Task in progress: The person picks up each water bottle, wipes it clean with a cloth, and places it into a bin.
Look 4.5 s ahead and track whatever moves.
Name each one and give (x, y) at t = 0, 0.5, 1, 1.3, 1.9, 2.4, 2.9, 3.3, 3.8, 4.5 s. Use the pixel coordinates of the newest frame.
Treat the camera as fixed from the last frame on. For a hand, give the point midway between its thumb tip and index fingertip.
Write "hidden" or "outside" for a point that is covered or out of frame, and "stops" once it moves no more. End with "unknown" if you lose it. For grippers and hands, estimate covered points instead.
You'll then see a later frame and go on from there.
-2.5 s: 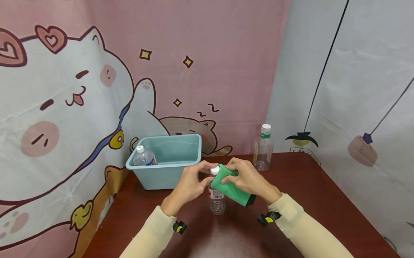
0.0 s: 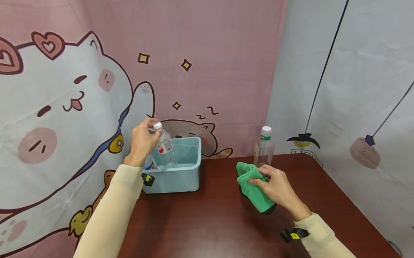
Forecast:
clear water bottle with red and white label: (165, 147) (162, 159) stops
green cloth: (254, 188) (257, 189) (262, 190) (266, 192) (274, 196) (278, 196) (283, 200) (285, 202) (288, 203) (291, 204)
left hand: (163, 126) (167, 144) (167, 153) (170, 148) (206, 137) (244, 140) (265, 138) (272, 135) stops
right hand: (254, 178) (257, 179) (262, 179) (265, 181) (273, 184) (277, 185) (282, 188) (285, 190) (288, 192) (291, 194)

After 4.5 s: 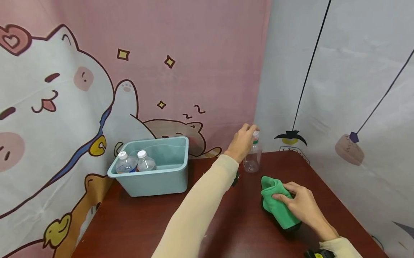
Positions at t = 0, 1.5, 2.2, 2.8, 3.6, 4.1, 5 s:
green cloth: (279, 204) (262, 200) (247, 187) (225, 178) (223, 184) (227, 200) (228, 205)
large clear bottle with green neck band: (252, 155) (227, 177) (216, 184) (207, 190) stops
left hand: (262, 134) (237, 152) (225, 159) (214, 164) stops
right hand: (279, 193) (261, 188) (248, 177) (226, 166) (220, 176) (224, 193) (224, 197)

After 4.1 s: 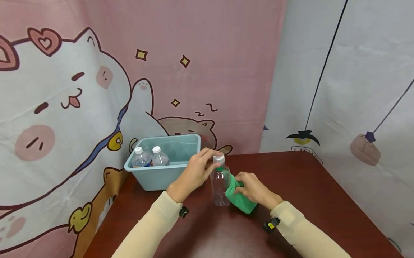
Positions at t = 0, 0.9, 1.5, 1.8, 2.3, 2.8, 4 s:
green cloth: (239, 196) (240, 202) (237, 181) (230, 177) (233, 179) (238, 185) (239, 201)
right hand: (236, 190) (236, 193) (234, 170) (227, 164) (229, 169) (235, 176) (237, 194)

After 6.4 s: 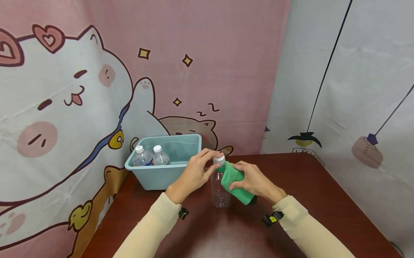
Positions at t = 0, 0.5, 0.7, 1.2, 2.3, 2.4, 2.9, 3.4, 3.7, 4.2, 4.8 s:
green cloth: (236, 184) (239, 196) (238, 201) (240, 205) (237, 180) (236, 178) (233, 177) (237, 183) (240, 192) (240, 203) (240, 179)
right hand: (233, 177) (234, 193) (236, 200) (235, 203) (234, 170) (234, 167) (230, 166) (234, 173) (235, 183) (235, 200) (236, 169)

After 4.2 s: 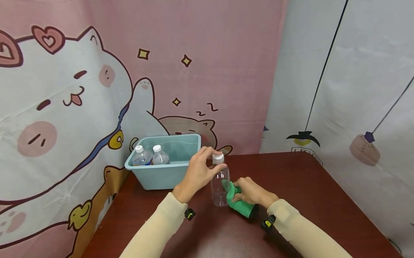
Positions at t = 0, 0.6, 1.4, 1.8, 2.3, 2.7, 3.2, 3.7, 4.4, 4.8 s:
green cloth: (239, 202) (239, 178) (239, 185) (239, 201) (239, 202) (238, 189) (233, 176) (233, 181) (238, 198) (238, 203)
right hand: (235, 199) (235, 168) (235, 176) (234, 196) (234, 195) (235, 178) (231, 165) (231, 170) (234, 191) (233, 197)

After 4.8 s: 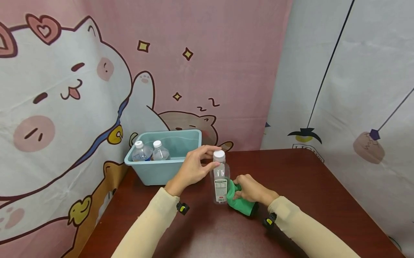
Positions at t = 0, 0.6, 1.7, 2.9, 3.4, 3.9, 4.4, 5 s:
green cloth: (239, 201) (240, 192) (234, 172) (240, 199) (240, 200) (240, 191) (234, 176) (237, 174)
right hand: (234, 195) (237, 183) (230, 161) (236, 193) (235, 194) (236, 181) (232, 163) (235, 162)

